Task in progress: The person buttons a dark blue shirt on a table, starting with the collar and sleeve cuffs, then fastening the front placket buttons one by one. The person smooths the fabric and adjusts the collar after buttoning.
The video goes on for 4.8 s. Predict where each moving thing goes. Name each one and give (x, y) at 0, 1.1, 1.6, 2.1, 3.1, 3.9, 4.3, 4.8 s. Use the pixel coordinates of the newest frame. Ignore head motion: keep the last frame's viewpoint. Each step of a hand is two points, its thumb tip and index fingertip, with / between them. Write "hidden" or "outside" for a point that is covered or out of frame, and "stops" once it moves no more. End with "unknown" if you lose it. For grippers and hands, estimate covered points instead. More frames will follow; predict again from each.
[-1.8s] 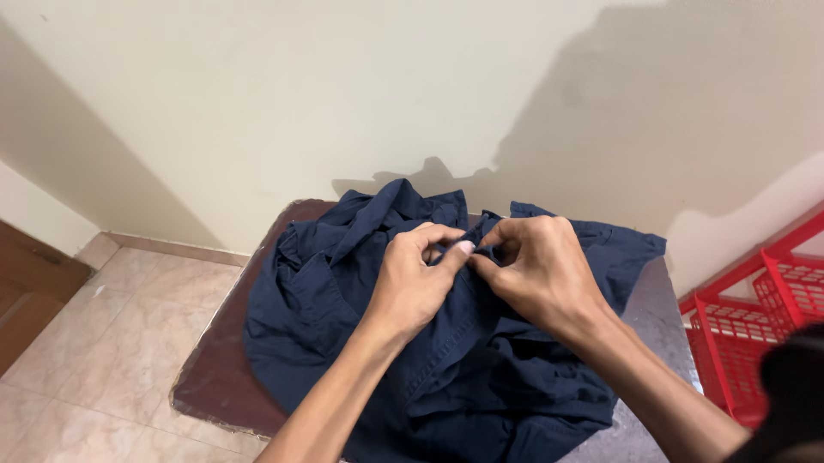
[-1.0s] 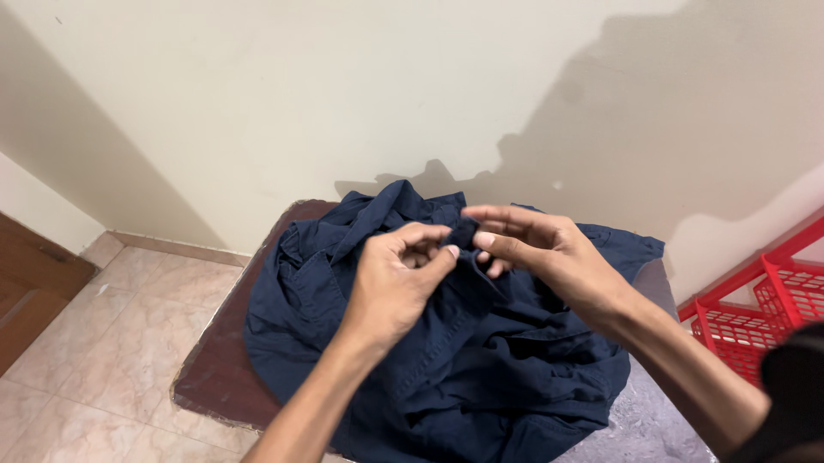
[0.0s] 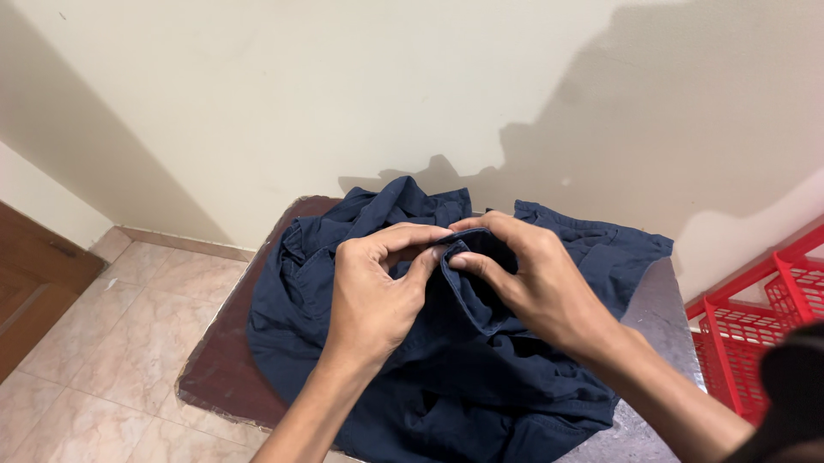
dark blue shirt: (453, 337) (476, 340) (476, 340) (470, 341) (460, 337) (460, 338) (458, 337) (456, 332)
left hand: (441, 249)/(452, 230) (478, 248)/(477, 253) (479, 255)/(477, 258) (476, 252)/(483, 233) (468, 257)/(475, 240) (499, 252)/(506, 237) (444, 224)/(444, 231) (487, 217)/(480, 192)
right hand: (449, 260)/(449, 224) (492, 272)/(502, 245) (500, 271)/(507, 246) (495, 264)/(505, 250) (487, 258)/(480, 261) (532, 239)/(517, 227) (482, 265)/(490, 249) (517, 215)/(499, 237)

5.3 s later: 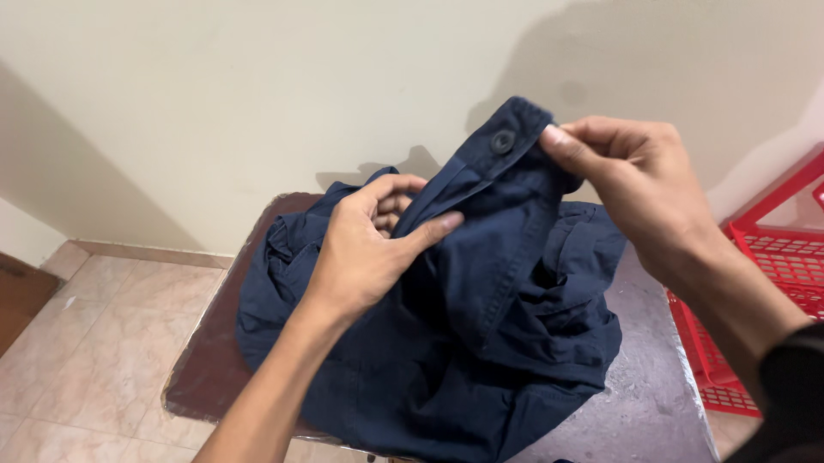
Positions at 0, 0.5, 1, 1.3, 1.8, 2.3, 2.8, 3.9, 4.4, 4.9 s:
dark blue shirt: (438, 302) (450, 307) (442, 307) (459, 335) (425, 335) (431, 331) (433, 331) (422, 305) (397, 277) (371, 278)
left hand: (451, 225)/(435, 200) (455, 229)/(466, 254) (439, 225)/(419, 251) (538, 240)/(448, 140) (465, 267)/(443, 155) (453, 260)/(413, 156) (447, 183)/(465, 208) (372, 334)/(330, 320) (438, 444)/(420, 428) (258, 193)/(229, 195)
right hand: (549, 134)/(529, 149) (584, 131)/(572, 161) (605, 143)/(603, 158) (528, 183)/(519, 166) (528, 230)/(459, 212) (501, 244)/(487, 211) (527, 226)/(529, 245) (698, 202)/(711, 178) (305, 315)/(360, 284) (384, 339)/(379, 305)

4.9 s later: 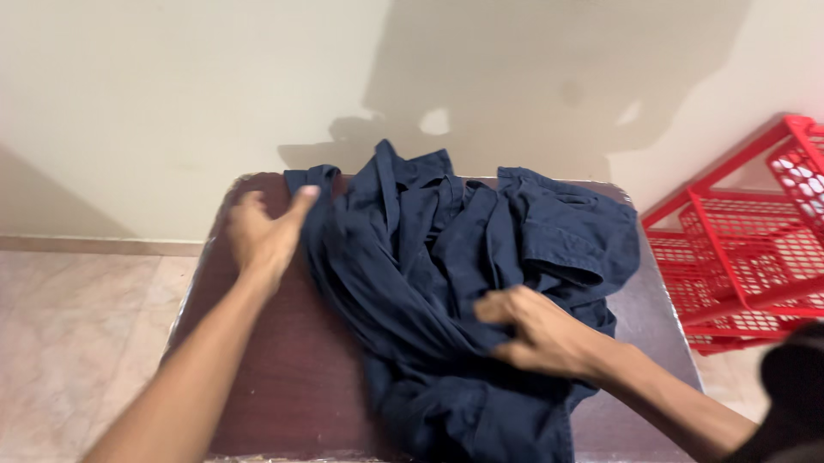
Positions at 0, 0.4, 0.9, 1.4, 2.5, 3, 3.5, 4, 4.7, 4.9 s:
dark blue shirt: (463, 283) (475, 293) (536, 271) (647, 285) (679, 274) (684, 276) (674, 281) (687, 293) (706, 295) (705, 295)
left hand: (308, 190)/(264, 193) (369, 180)/(339, 155) (468, 264)/(457, 213) (713, 142)/(615, 13) (634, 81)/(632, 126) (652, 71)/(623, 72) (634, 98)/(624, 89) (654, 106)/(639, 98) (689, 105)/(663, 107) (695, 106)/(674, 102)
right hand: (494, 350)/(477, 311) (503, 218)/(489, 218) (558, 143)/(554, 115) (636, 173)/(637, 129) (680, 116)/(652, 137) (688, 98)/(643, 120) (678, 124)/(650, 125) (695, 137)/(661, 137) (695, 130)/(660, 148) (695, 132)/(659, 147)

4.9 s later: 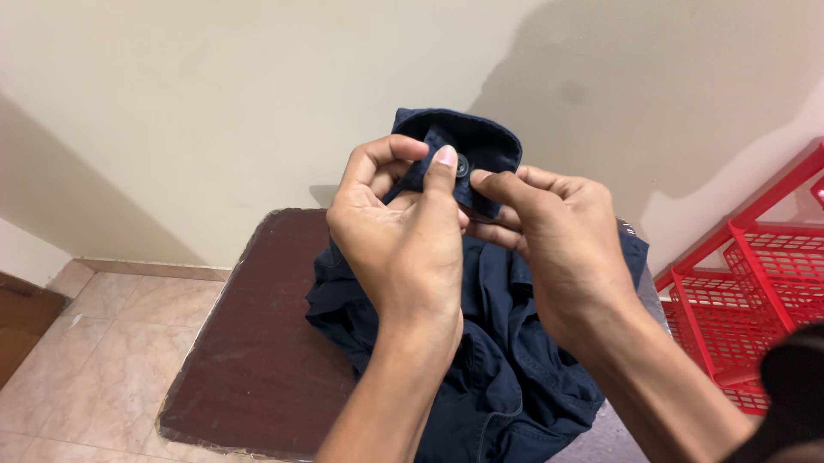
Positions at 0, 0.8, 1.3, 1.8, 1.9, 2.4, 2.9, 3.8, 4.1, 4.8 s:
left hand: (448, 149)/(431, 146) (457, 156)/(436, 150) (454, 161)/(440, 159) (446, 151)/(443, 146) (452, 161)/(449, 151) (475, 190)/(472, 163) (456, 168)/(472, 184) (469, 171)/(481, 170) (464, 182)/(471, 184) (488, 176)/(495, 190)
right hand: (486, 170)/(467, 184) (499, 185)/(488, 200) (489, 183)/(477, 192) (507, 165)/(472, 168) (494, 176)/(472, 173) (516, 163)/(486, 172) (502, 176)/(492, 163) (505, 167)/(499, 155) (500, 170)/(499, 154) (513, 175)/(518, 167)

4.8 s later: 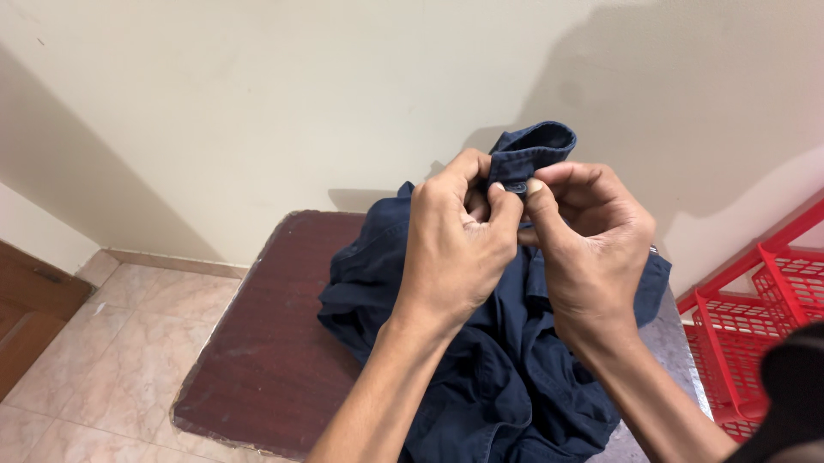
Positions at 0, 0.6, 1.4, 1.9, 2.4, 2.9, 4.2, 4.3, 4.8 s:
dark blue shirt: (502, 332) (489, 331) (477, 327) (483, 326) (494, 322) (495, 324) (492, 326) (492, 323) (414, 284)
left hand: (509, 182)/(515, 196) (492, 174)/(493, 152) (472, 196)/(470, 168) (470, 167)/(466, 174) (472, 244)/(464, 224) (494, 245)/(499, 100) (370, 297)/(318, 295) (398, 337)/(370, 328) (300, 212)/(323, 232)
right hand: (534, 183)/(539, 175) (509, 188)/(524, 167) (494, 205)/(524, 207) (494, 185)/(504, 196) (534, 193)/(534, 228) (557, 157)/(517, 183) (717, 168)/(703, 185) (646, 250)/(662, 224) (406, 172)/(427, 91)

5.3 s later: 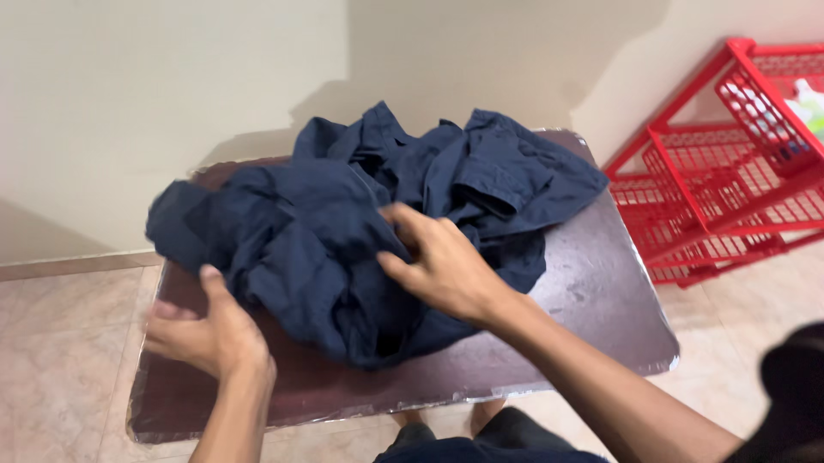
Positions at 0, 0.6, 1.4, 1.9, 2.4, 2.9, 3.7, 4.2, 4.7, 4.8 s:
dark blue shirt: (373, 231) (382, 275) (391, 299) (408, 314) (397, 337) (384, 322) (392, 326) (399, 295) (382, 260) (387, 251)
left hand: (214, 262)/(165, 296) (158, 346)/(168, 340) (163, 267)/(204, 254) (267, 417)/(269, 363) (351, 291)/(309, 252) (284, 278)/(288, 270) (287, 366)/(320, 304) (242, 222)/(200, 164) (317, 270)/(321, 243) (289, 240)/(313, 229)
right hand: (382, 264)/(382, 227) (435, 387)/(392, 346) (407, 315)/(380, 228) (467, 258)/(437, 236) (365, 282)/(373, 266) (388, 288)/(380, 281) (378, 224)/(370, 216) (508, 310)/(500, 281) (551, 215)/(566, 208) (566, 215)/(572, 207)

